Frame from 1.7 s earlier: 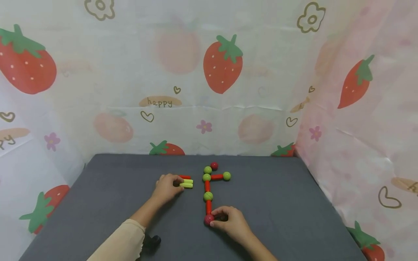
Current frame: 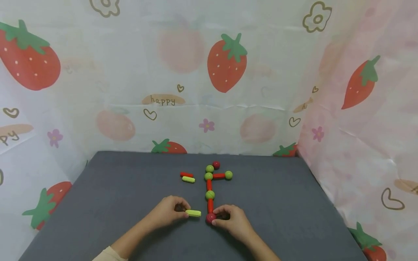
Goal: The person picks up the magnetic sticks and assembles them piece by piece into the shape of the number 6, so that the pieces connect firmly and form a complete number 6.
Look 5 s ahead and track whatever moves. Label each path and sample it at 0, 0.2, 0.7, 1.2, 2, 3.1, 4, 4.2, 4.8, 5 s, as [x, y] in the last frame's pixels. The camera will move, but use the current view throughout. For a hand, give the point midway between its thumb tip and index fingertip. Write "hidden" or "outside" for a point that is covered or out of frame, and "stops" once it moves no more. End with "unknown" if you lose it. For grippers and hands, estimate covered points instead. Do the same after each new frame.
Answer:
yellow magnetic stick: [193, 213] [198, 222] [209, 234] [214, 234] [216, 234] [215, 234] [215, 234] [215, 234] [219, 226] [222, 210]
left hand: [189, 207] [194, 216] [203, 227] [208, 229] [208, 225] [209, 213] stops
right hand: [210, 212] [210, 212] [210, 212] [210, 212] [210, 212] [210, 212] [213, 225] [213, 227] [216, 220] [220, 205]

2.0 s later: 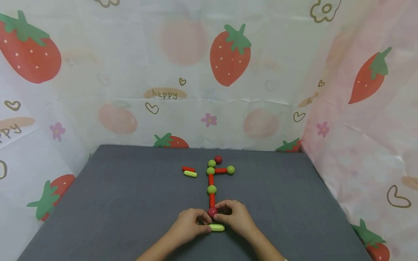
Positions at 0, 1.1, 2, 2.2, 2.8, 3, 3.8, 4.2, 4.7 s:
yellow magnetic stick: [217, 228] [216, 228] [216, 228] [216, 228] [220, 221] [224, 205] [223, 189] stops
left hand: [209, 219] [210, 207] stops
right hand: [212, 206] [211, 207] [214, 220] [214, 221] [218, 215] [222, 200] [221, 184] stops

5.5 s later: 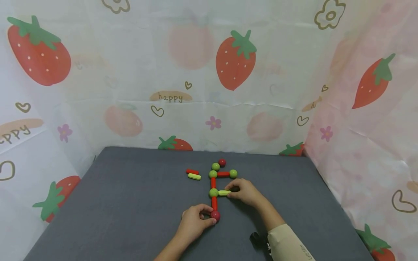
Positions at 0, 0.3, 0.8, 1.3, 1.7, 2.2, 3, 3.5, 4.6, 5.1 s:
yellow magnetic stick: [195, 176] [195, 176] [195, 176] [195, 176] [195, 176] [194, 176] [194, 175] [205, 170] [226, 196] [229, 208]
right hand: [222, 188] [223, 188] [224, 185] [210, 169] [196, 165] [194, 172] [195, 172] [204, 169] [225, 191] [227, 202]

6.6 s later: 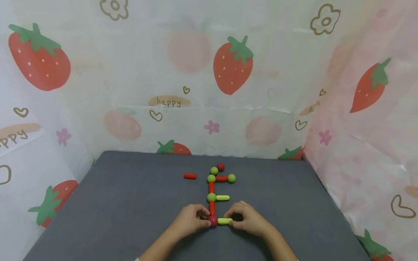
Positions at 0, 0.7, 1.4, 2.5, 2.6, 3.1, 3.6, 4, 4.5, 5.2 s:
green magnetic ball: [214, 171] [214, 171] [214, 171] [214, 171] [214, 171] [214, 171] [214, 171] [213, 171] [212, 171] [224, 181]
left hand: [208, 212] [217, 190] [221, 194] [216, 194] stops
right hand: [222, 214] [222, 214] [223, 214] [223, 186] [221, 179] [214, 164] [211, 166] [210, 167] [209, 167] [220, 177]

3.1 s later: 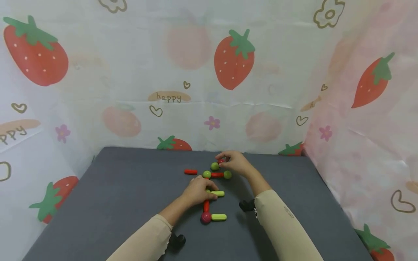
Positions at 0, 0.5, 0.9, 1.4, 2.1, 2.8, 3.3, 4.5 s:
green magnetic ball: [215, 167] [214, 167] [214, 167] [213, 167] [225, 177] [230, 191] stops
left hand: [215, 190] [215, 190] [215, 190] [215, 190] [215, 190] [215, 189] [215, 189] [199, 171]
right hand: [215, 160] [212, 162] [210, 163] [210, 162] [221, 172] [225, 184] stops

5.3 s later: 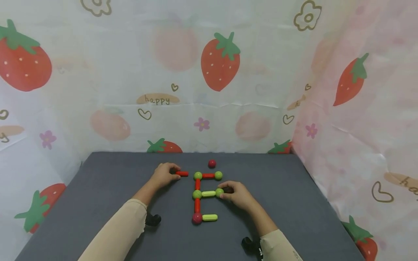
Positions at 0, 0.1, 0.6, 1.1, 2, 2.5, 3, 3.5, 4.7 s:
red magnetic stick: [182, 174] [182, 174] [181, 174] [182, 175] [204, 192] [210, 200] [212, 204] stops
left hand: [181, 170] [180, 170] [179, 171] [181, 172] [200, 189] [206, 195] [208, 197] [207, 199] [206, 190]

